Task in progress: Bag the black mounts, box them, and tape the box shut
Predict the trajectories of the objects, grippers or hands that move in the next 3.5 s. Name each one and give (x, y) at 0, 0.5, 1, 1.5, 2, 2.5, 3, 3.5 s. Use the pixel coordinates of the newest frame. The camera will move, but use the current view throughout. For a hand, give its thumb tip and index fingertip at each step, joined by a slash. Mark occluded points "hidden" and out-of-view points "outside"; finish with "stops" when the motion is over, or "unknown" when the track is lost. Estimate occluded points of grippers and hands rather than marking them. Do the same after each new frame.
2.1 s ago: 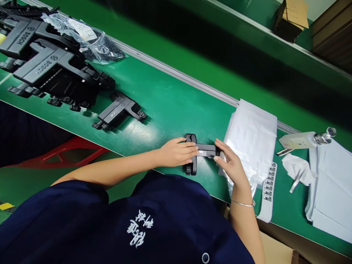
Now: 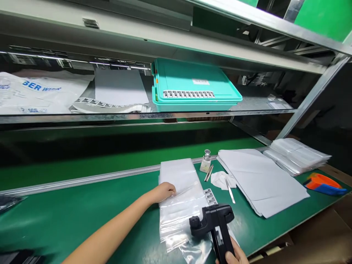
black plastic mount: hidden (215, 228) outside (162, 236) (155, 220) (151, 222) (168, 224) (137, 259)
clear plastic bag: (179, 202) (179, 201) (155, 200) (139, 204) (132, 220) (146, 227) (171, 232) outside
left hand: (172, 194)/(173, 200) (167, 194)/(167, 199) (154, 223)/(155, 227) (141, 240)/(149, 237) (156, 259)/(167, 254) outside (141, 248)/(145, 203) outside/(145, 226)

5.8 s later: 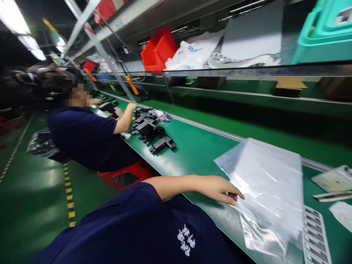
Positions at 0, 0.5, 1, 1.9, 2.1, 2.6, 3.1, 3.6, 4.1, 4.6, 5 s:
black plastic mount: (162, 144) (166, 140) (226, 191) (214, 178) (215, 179) (220, 185) (221, 187) (216, 176) (218, 175) stops
left hand: (236, 206)/(244, 200) (165, 146)/(165, 142) (227, 200)/(230, 180) (210, 172)/(215, 167) (209, 169)/(216, 167) (209, 181)/(218, 171) (211, 193)/(220, 178) (206, 178)/(211, 164) (208, 166)/(212, 161) (210, 161)/(213, 163) (213, 157)/(216, 164)

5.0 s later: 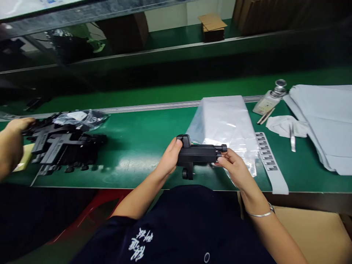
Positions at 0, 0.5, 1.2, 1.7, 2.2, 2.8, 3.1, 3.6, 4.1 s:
black plastic mount: (195, 155) (198, 152) (204, 152) (200, 152) stops
right hand: (217, 157)/(216, 156) (220, 153)/(221, 148) (223, 152)/(224, 152) (222, 154)/(223, 150) (225, 151)/(225, 150) (221, 153)/(218, 150) (221, 154)/(218, 149) (221, 156)/(220, 149) (223, 152)/(220, 151)

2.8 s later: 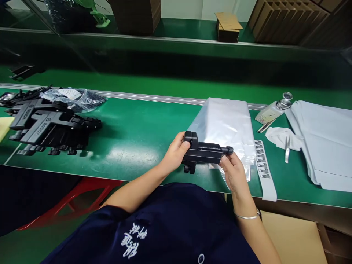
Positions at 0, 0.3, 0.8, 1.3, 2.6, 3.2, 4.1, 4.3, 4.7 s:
black plastic mount: (201, 153) (200, 152) (201, 151) (203, 151) (194, 144) (219, 164) (218, 161) (213, 162) (209, 161)
left hand: (188, 140)/(192, 135) (188, 138)/(193, 136) (186, 134)/(192, 136) (189, 141)/(193, 135) (177, 123)/(191, 134) (212, 161)/(217, 136) (201, 170)/(202, 145) (194, 159)/(196, 136) (194, 153)/(202, 161)
right hand: (223, 155)/(219, 151) (222, 156)/(219, 151) (222, 158)/(221, 151) (224, 155)/(220, 153) (200, 166)/(201, 155) (231, 153)/(216, 156) (233, 175)/(238, 152) (230, 173)/(233, 152) (228, 156)/(227, 157)

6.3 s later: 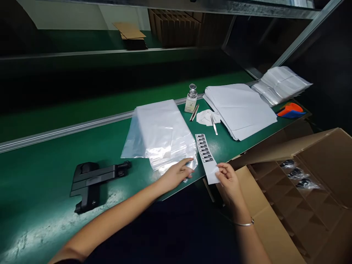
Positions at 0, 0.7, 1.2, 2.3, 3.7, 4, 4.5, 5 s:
black plastic mount: (95, 180) (95, 180) (105, 175) (123, 182) (126, 179) (124, 180) (132, 184) (192, 163)
white strip of labels: (207, 158) (204, 153) (203, 147) stops
small label sticker: (208, 160) (213, 161) (202, 141) (121, 182) (122, 181) (119, 181) (122, 194) (194, 168)
left hand: (194, 171)/(194, 161) (211, 160)/(209, 157) (108, 157)/(113, 148) (111, 184)/(107, 170) (125, 202)/(131, 180) (111, 204)/(117, 190) (120, 177)/(124, 162) (145, 145)/(142, 148)
right hand: (216, 171)/(216, 167) (219, 163)/(217, 164) (203, 142)/(205, 142) (127, 174)/(130, 178) (135, 177)/(129, 165) (135, 175)/(129, 164) (141, 194)/(140, 163) (202, 173)/(197, 162)

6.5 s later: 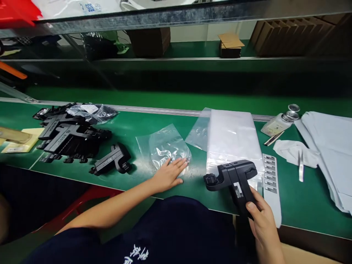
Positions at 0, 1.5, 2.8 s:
black plastic mount: (237, 182) (195, 165) (201, 177)
clear plastic bag: (164, 150) (177, 152) (203, 175)
small label sticker: (238, 190) (193, 170) hidden
left hand: (182, 180)/(188, 164) (182, 167)/(192, 159) (200, 186)/(199, 150)
right hand: (245, 199)/(241, 184) (197, 173)/(197, 169) (196, 153)/(201, 160)

